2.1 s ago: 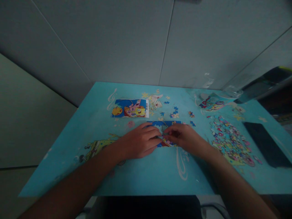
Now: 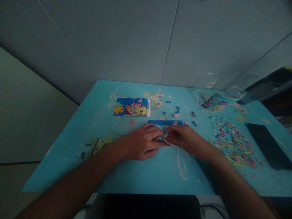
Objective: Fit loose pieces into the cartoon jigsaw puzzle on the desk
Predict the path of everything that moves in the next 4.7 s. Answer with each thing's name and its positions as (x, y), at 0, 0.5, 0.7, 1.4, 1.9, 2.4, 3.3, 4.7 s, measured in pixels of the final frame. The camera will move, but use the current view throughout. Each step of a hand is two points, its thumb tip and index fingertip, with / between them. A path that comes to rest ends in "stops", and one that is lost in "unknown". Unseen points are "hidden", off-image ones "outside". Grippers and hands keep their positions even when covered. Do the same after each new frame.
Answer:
small jigsaw piece: (166, 135) (166, 138) (165, 138) (192, 113) (192, 113) hidden hidden hidden
small blue patterned jigsaw piece: hidden hidden hidden hidden hidden (182, 115) (182, 114) (168, 135)
right hand: (167, 139)/(165, 136) (168, 139)/(169, 140) (169, 136)/(170, 138) (195, 115)/(194, 114) (198, 118)/(197, 116) (189, 118)/(182, 115) (186, 114)/(185, 114) (172, 136)/(170, 137)

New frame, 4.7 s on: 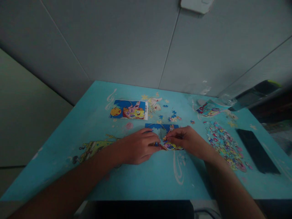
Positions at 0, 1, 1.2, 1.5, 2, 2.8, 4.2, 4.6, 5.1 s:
small blue patterned jigsaw piece: (165, 139) (165, 137) (165, 136) (165, 134) (166, 134) (161, 135) (171, 126) (166, 133) (159, 139)
left hand: (151, 154)/(165, 150) (152, 154)/(164, 150) (151, 154)/(163, 150) (153, 154)/(163, 150) (155, 144)/(158, 142) (158, 137)/(160, 135) (152, 142)/(152, 139) (151, 141)/(150, 138) (150, 135)/(148, 133)
right hand: (168, 140)/(166, 141) (168, 137)/(166, 138) (169, 136)/(164, 137) (168, 137)/(164, 135) (168, 136)/(165, 134) (166, 138)/(163, 133) (172, 127)/(170, 126) (168, 134)/(165, 134) (162, 141)/(159, 140)

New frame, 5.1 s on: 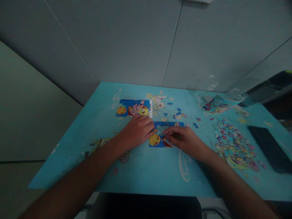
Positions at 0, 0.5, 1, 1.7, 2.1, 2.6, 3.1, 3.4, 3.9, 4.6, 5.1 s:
small blue patterned jigsaw piece: (163, 136) (163, 136) (166, 137) (166, 136) (168, 135) (167, 136) (166, 138) (167, 139) (177, 123) (186, 122) (187, 127)
right hand: (167, 138)/(163, 137) (167, 137)/(162, 137) (170, 137)/(166, 138) (171, 139)/(167, 139) (172, 137)/(168, 137) (170, 139)/(168, 137) (169, 141)/(168, 141) (170, 140)/(169, 140) (181, 124)/(178, 124) (190, 119)/(187, 119) (190, 120)/(189, 119)

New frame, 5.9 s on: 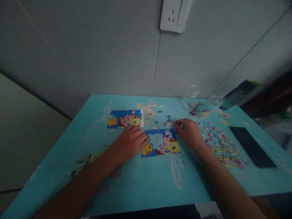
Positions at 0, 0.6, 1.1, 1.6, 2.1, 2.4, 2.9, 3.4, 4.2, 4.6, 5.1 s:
small pink and blue jigsaw piece: hidden (165, 124) (164, 124) (164, 124) (164, 124) (165, 124) (166, 125) (166, 133) (164, 135) (164, 136) (155, 140)
right hand: (176, 124)/(174, 124) (166, 125)/(166, 123) (166, 125)/(165, 124) (167, 125)/(167, 124) (167, 125)/(166, 123) (167, 125)/(165, 122) (167, 125)/(168, 124) (167, 134)/(164, 133) (166, 138)/(164, 138) (166, 138)/(164, 138) (158, 140)/(155, 139)

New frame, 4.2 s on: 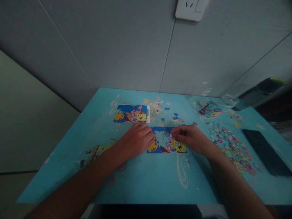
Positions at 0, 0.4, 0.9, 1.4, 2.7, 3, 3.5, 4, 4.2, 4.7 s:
small pink and blue jigsaw piece: (171, 133) (171, 133) (162, 137) (160, 138) (161, 133) (171, 120) hidden hidden hidden hidden
small pink jigsaw piece: hidden hidden hidden hidden hidden hidden (183, 128) (184, 129) (179, 131) (170, 137)
left hand: (154, 140)/(152, 138) (154, 140)/(151, 139) (154, 140)/(153, 139) (154, 140)/(153, 140) (156, 142)/(155, 141) (158, 144)/(157, 143) (156, 141)/(155, 140) stops
right hand: (173, 136)/(171, 136) (173, 136)/(170, 136) (165, 137)/(162, 136) (163, 139)/(158, 138) (166, 134)/(162, 133) (175, 122)/(172, 120) (185, 132)/(184, 131) (186, 130)/(185, 132) (180, 131)/(179, 134) (172, 136)/(169, 136)

